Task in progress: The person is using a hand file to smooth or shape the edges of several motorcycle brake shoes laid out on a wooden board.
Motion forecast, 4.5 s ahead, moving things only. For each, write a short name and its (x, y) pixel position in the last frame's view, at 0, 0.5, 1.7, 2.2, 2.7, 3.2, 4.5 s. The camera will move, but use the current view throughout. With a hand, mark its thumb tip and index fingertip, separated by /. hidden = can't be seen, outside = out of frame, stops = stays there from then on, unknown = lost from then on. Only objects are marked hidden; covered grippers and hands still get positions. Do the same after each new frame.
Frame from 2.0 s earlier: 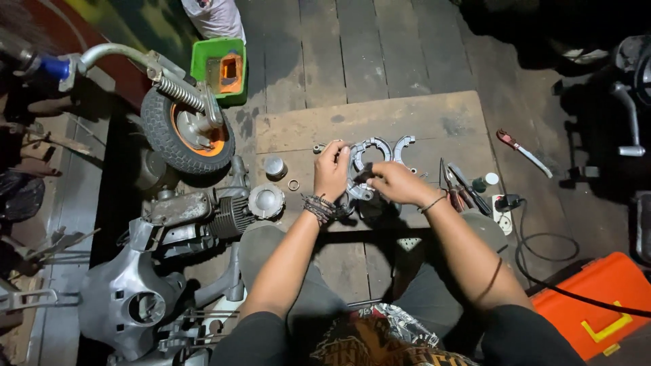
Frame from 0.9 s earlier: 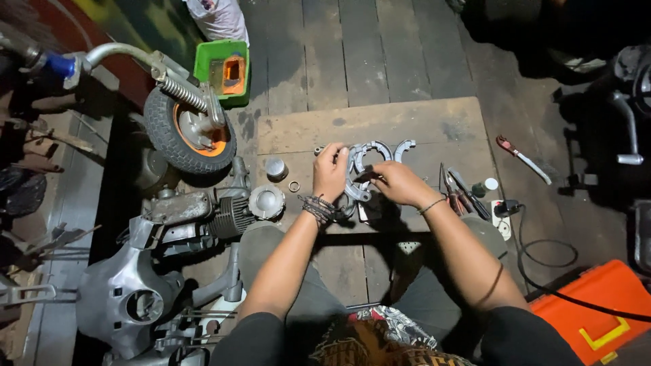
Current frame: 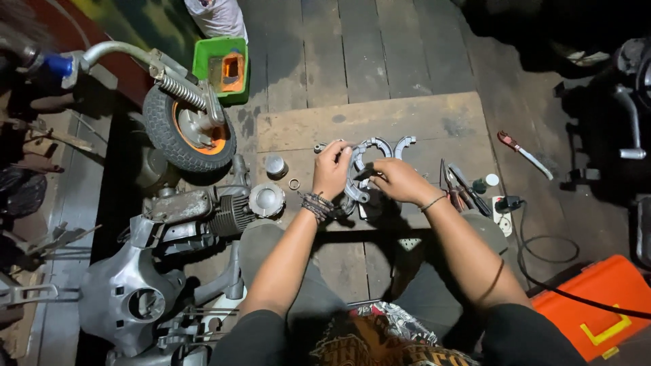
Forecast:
dark folded sandpaper strip: (364, 173) (366, 174) (365, 170) (362, 167) (361, 163) (362, 159) (355, 145)
right hand: (374, 180)/(370, 178) (374, 182)/(372, 182) (375, 178)/(369, 177) (369, 175)/(366, 174) (367, 169)/(366, 170) (369, 165)/(369, 166) (369, 161)/(362, 151)

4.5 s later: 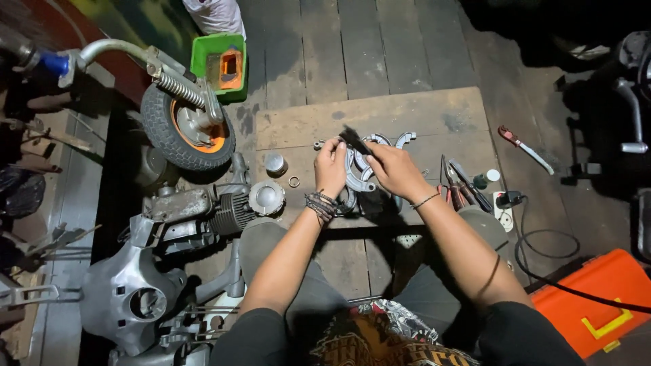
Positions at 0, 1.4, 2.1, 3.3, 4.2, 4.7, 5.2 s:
curved silver brake shoe: (349, 174) (354, 157) (366, 159) (364, 155) (362, 152) (354, 150) (352, 149)
dark folded sandpaper strip: (355, 141) (367, 137) (380, 128) (378, 130) stops
left hand: (342, 144)/(345, 144) (366, 157)/(351, 130) (376, 165)/(365, 138) (368, 163)/(362, 147) (367, 160)/(359, 147) (362, 157)/(352, 144) (359, 153)/(348, 144)
right hand: (369, 158)/(362, 148) (380, 155)/(372, 132) (379, 145)/(378, 141) (386, 142)/(388, 154) (384, 144)/(381, 149) (383, 146)/(381, 151) (384, 146)/(385, 153)

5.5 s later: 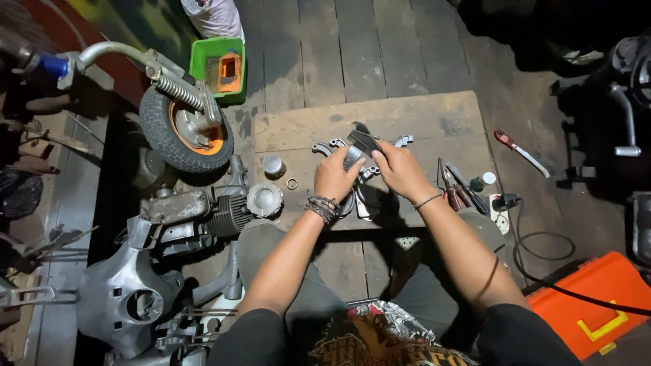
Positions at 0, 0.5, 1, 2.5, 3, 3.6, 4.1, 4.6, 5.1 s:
dark folded sandpaper strip: (363, 139) (360, 140) (360, 140) (354, 145) (354, 143) (354, 144) stops
left hand: (365, 160)/(352, 154) (360, 157)/(349, 147) (358, 158)/(347, 147) (357, 156)/(351, 153) (360, 160)/(352, 150) (355, 156)/(349, 147) (352, 155)/(344, 146) (354, 157)/(346, 147) (360, 161)/(350, 155)

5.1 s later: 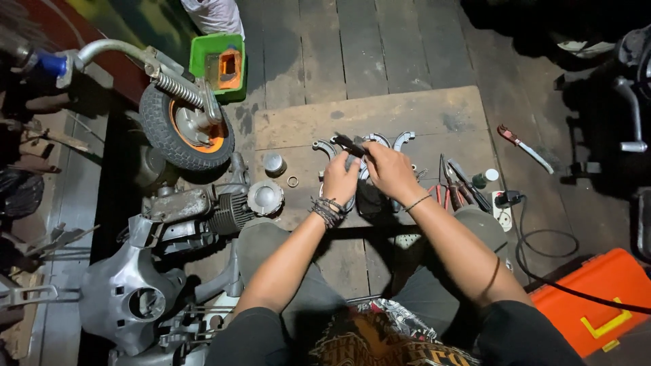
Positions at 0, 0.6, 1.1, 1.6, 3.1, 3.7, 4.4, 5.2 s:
left hand: (359, 158)/(349, 152) (355, 156)/(347, 149) (352, 154)/(344, 146) (347, 152)/(341, 143) (357, 161)/(350, 152) (348, 155)/(341, 147) (351, 157)/(347, 150) (354, 159)/(349, 155)

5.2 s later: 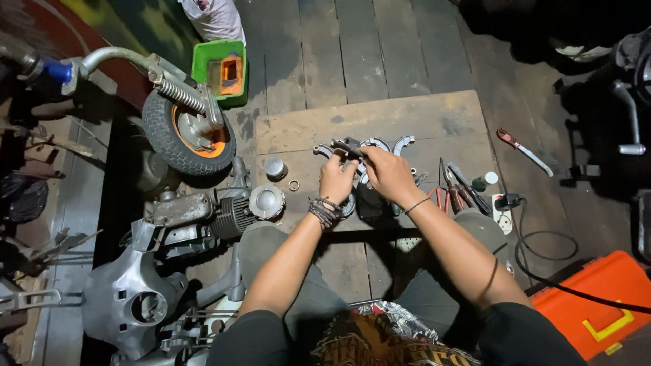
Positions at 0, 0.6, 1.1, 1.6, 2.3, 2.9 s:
left hand: (355, 162)/(351, 158) (345, 157)/(343, 148) (343, 155)/(341, 147) (347, 160)/(346, 156) (349, 159)/(347, 152) (342, 157)/(345, 148)

